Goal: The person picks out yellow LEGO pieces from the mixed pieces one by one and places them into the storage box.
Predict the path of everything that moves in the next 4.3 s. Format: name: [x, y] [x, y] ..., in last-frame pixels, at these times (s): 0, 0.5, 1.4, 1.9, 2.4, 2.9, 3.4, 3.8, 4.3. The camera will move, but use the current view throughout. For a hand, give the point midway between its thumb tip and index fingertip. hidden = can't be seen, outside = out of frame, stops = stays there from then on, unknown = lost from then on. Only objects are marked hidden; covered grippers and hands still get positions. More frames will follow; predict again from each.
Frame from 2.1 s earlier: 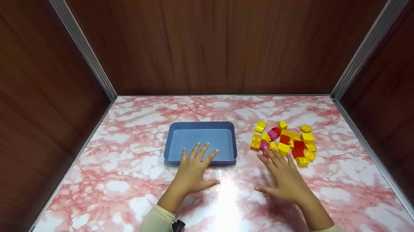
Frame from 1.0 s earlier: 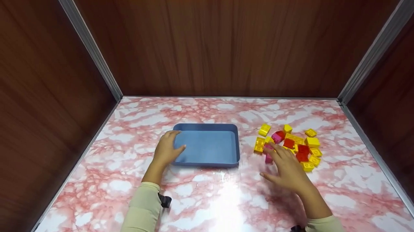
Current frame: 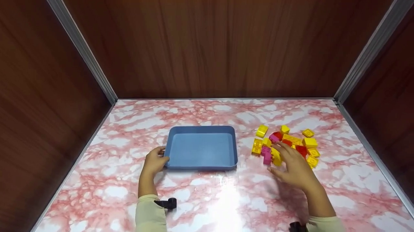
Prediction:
curved yellow LEGO piece: [276, 157] [276, 157] [276, 159] [276, 159] [274, 156] [260, 152] [240, 152] [227, 151] [221, 151]
right hand: [274, 155] [282, 153] [275, 156] [276, 156] [277, 155] [263, 152] [243, 151] [230, 150] [224, 149]

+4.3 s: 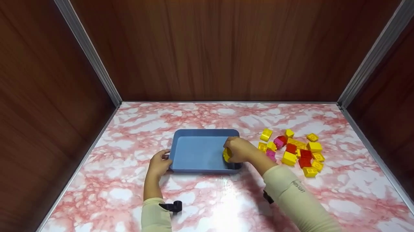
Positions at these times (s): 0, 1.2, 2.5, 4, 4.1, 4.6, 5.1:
square yellow LEGO brick: [289, 159] [289, 159] [289, 159] [285, 155] [284, 154] [281, 150] [267, 147]
right hand: [229, 153] [231, 153] [284, 154] [287, 154] [287, 154] [284, 149] [270, 146]

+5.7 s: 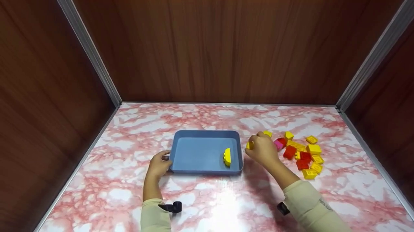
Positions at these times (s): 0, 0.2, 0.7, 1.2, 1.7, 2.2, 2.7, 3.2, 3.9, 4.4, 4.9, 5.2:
square yellow LEGO brick: [248, 146] [243, 145] [223, 150] [216, 158] [216, 163] stops
right hand: [251, 145] [245, 143] [224, 149] [216, 157] [216, 163] [218, 161] [224, 156] [239, 146] [256, 145] [256, 152] stops

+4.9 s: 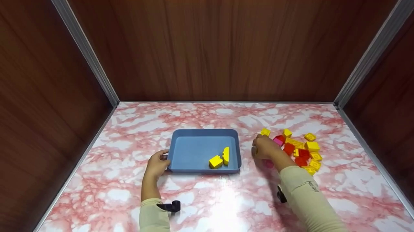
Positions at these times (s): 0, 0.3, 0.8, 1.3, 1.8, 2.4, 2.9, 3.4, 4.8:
rectangular yellow LEGO brick: [256, 150] [255, 149] [255, 147] [249, 143] [238, 143] [226, 146] stops
right hand: [256, 150] [256, 150] [255, 148] [248, 143] [237, 143] [225, 146] [224, 147] [223, 148] [261, 150]

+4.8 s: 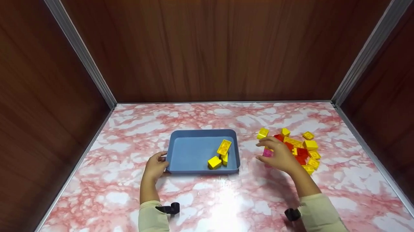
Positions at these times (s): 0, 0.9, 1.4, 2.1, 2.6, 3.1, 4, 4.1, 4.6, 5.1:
small yellow LEGO brick: [309, 170] [309, 170] [309, 170] [304, 168] [305, 168] [305, 166] [291, 154] [289, 153] [265, 150] [240, 154]
right hand: [259, 149] [297, 153] [307, 157] [305, 164] [306, 166] [305, 164] [293, 152] [290, 151] [266, 148] [241, 154]

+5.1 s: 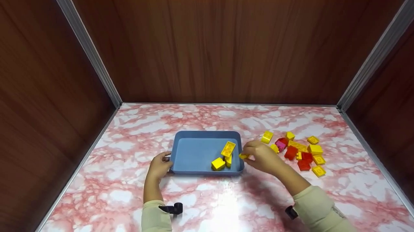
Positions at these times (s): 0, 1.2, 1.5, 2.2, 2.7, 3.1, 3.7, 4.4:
small yellow LEGO brick: [245, 156] [234, 165] stops
right hand: [245, 156] [237, 163] [239, 161] [252, 155] [268, 149] [278, 145] [273, 145] [272, 146]

